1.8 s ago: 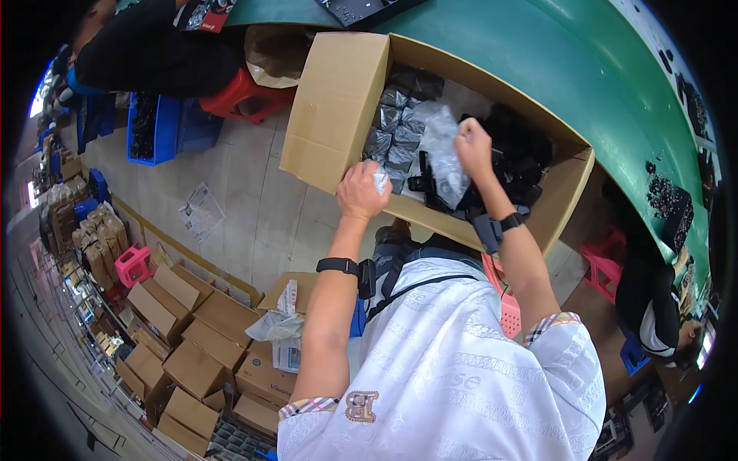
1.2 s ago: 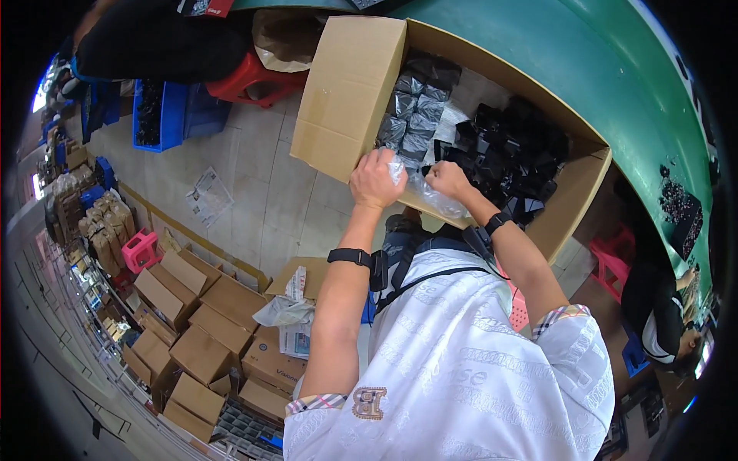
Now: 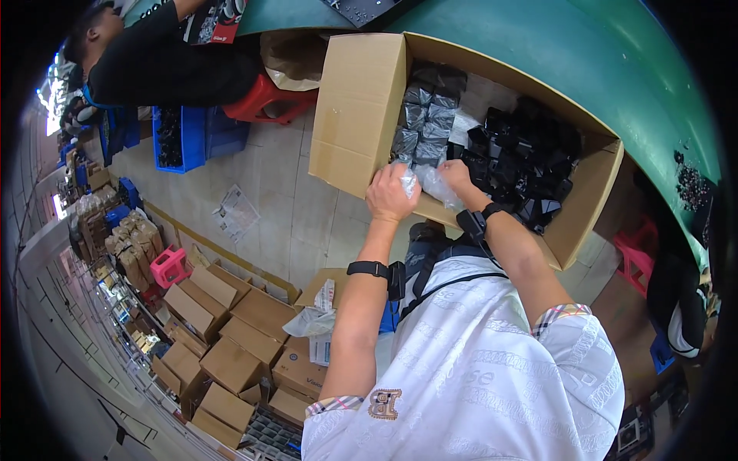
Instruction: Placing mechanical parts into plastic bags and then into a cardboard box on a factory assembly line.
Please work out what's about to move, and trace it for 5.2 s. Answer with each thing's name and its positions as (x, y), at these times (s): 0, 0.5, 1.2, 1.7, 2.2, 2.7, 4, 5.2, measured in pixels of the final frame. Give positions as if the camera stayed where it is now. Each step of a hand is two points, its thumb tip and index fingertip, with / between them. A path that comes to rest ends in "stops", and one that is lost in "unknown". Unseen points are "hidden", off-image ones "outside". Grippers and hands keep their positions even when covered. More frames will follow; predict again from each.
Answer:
bunch of clear plastic bags: (436, 184) (512, 152) (500, 138) (450, 176) (451, 177) (489, 148) (457, 151) (476, 196)
right hand: (436, 169)/(440, 170) (508, 142)/(502, 140) (494, 122)/(488, 126) (451, 149)/(453, 144) (449, 149)/(448, 151) (490, 131)/(486, 132) (470, 132)/(473, 135) (441, 188)/(445, 185)

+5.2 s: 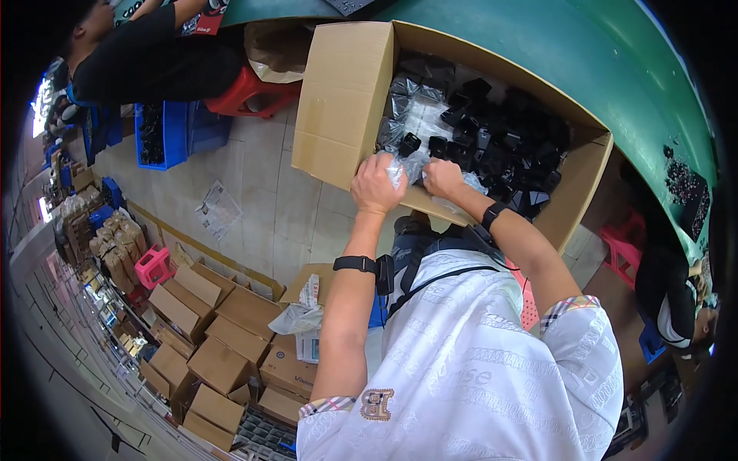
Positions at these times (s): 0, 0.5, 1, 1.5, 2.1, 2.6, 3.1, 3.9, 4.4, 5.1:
crumpled wad of clear plastic bags: (394, 173) (394, 173) (390, 174) (392, 172) (403, 168) (404, 164) (476, 162) (461, 133) (483, 154) (480, 110)
bunch of clear plastic bags: (461, 188) (456, 183) (446, 180) (448, 184) (474, 156) (501, 180) (506, 197) (519, 168) (491, 192) (504, 142)
left hand: (401, 171)/(391, 160) (400, 169)/(391, 160) (398, 170)/(389, 162) (400, 169)/(390, 159) (402, 169)/(391, 159) (410, 166)/(399, 152) (471, 157)/(475, 158) (467, 139)/(454, 137) (490, 175)/(493, 149) (493, 116)/(485, 107)
right hand: (426, 181)/(430, 177) (418, 176)/(422, 175) (406, 178)/(416, 172) (421, 174)/(420, 172) (465, 143)/(463, 143) (501, 149)/(489, 140) (508, 189)/(501, 168) (520, 142)/(518, 147) (503, 166)/(489, 156) (501, 146)/(486, 125)

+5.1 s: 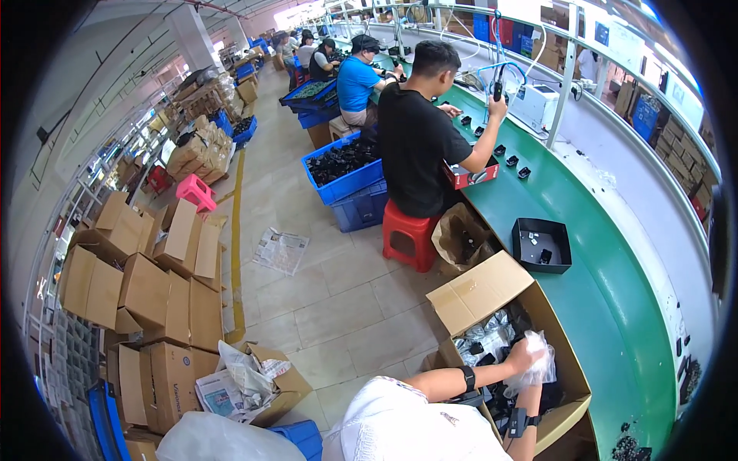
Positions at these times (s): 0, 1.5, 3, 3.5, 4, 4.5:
crumpled wad of clear plastic bags: (534, 346) (534, 330) (538, 326) (553, 326) (535, 325) (475, 314)
left hand: (540, 349)/(537, 345) (532, 339)/(537, 336) (547, 305)/(549, 317) (552, 313)/(558, 327) (542, 331)/(545, 334) (487, 304)/(480, 313)
right hand: (530, 370)/(528, 357) (538, 331)/(542, 332) (533, 332)/(547, 309) (555, 324)/(555, 319) (546, 326)/(568, 313) (501, 374)/(502, 369)

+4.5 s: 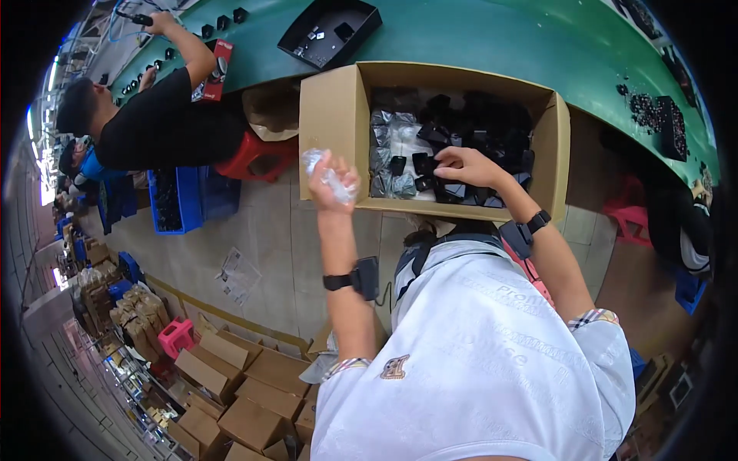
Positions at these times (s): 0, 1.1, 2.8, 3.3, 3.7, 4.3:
bunch of clear plastic bags: hidden (419, 176) (396, 194) (418, 171) (386, 166) (399, 183)
left hand: (327, 157)/(334, 171) (341, 174)/(338, 171) stops
right hand: (437, 175)/(435, 164) (438, 177)/(440, 183) (391, 199)/(397, 197) (425, 172)/(424, 171) (389, 173)/(397, 171) (392, 170)/(397, 171)

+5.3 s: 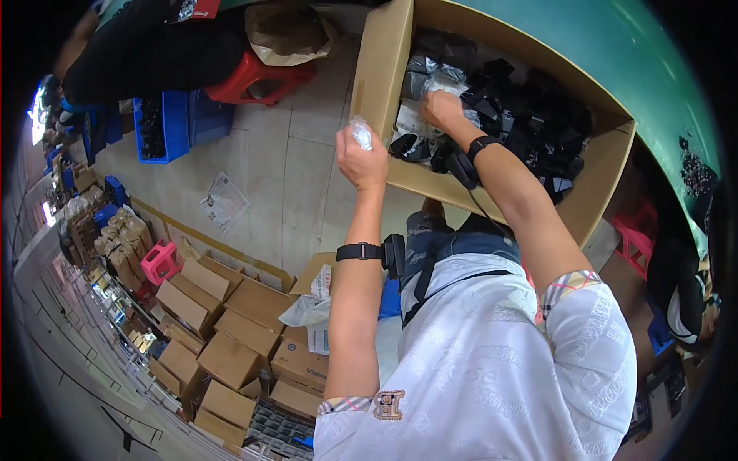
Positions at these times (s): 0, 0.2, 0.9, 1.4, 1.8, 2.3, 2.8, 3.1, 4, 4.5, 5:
crumpled wad of clear plastic bags: (361, 135) (352, 141) (352, 141) (352, 142) (351, 140) (349, 142) (354, 133) (351, 132) (463, 190) (431, 195) (404, 205)
bunch of clear plastic bags: (445, 98) (422, 158) (415, 68) (425, 143) (417, 77) (419, 93) (505, 149) (515, 148) (484, 190) hidden hidden
cardboard box flap: (381, 71) (368, 77) (374, 71) (373, 72) (377, 71) (372, 73) (376, 76) (373, 75) (356, 87) stops
left hand: (369, 126)/(359, 130) (358, 134)/(348, 139) (361, 131)/(353, 135) (360, 132)/(354, 138) (359, 132)/(352, 137) (359, 134)/(352, 138) (362, 126)/(351, 133) (359, 128)/(349, 131) (468, 174)/(487, 146) (450, 213)/(450, 190) (425, 215)/(416, 201)
right hand: (421, 109)/(432, 109) (414, 139)/(422, 137) (428, 73)/(434, 70) (425, 129)/(425, 124) (430, 65)/(431, 62) (433, 81)/(432, 75) (518, 134)/(515, 138) (543, 142)/(538, 142) (491, 147)/(503, 145) (454, 117)/(452, 122) (415, 140)/(414, 136)

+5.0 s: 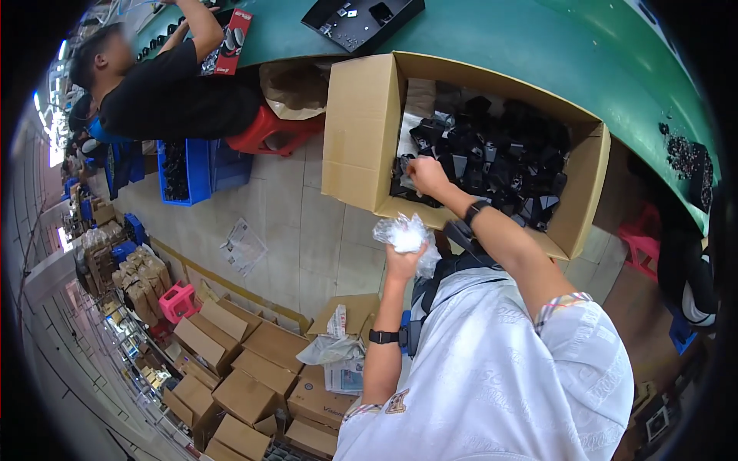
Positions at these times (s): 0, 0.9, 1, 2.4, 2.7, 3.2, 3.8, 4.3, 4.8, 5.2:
crumpled wad of clear plastic bags: (405, 235) (429, 192) (426, 198) (424, 193) stops
small clear plastic bag: (408, 176) (460, 190) (462, 170) (466, 133) (467, 145) (481, 162) (469, 163) (464, 161) (477, 157) (455, 162)
left hand: (423, 242)/(414, 231) (443, 198)/(441, 184) (435, 198)/(441, 189) (423, 200)/(412, 189) (430, 197)/(411, 182) stops
right hand: (414, 178)/(413, 174) (462, 193)/(461, 192) (469, 191)/(469, 189) (478, 139)/(478, 141) (489, 148)/(487, 153) (495, 159)/(497, 156) (490, 178)/(492, 182) (478, 176)/(485, 179) (499, 159)/(503, 157) (487, 142)/(490, 145)

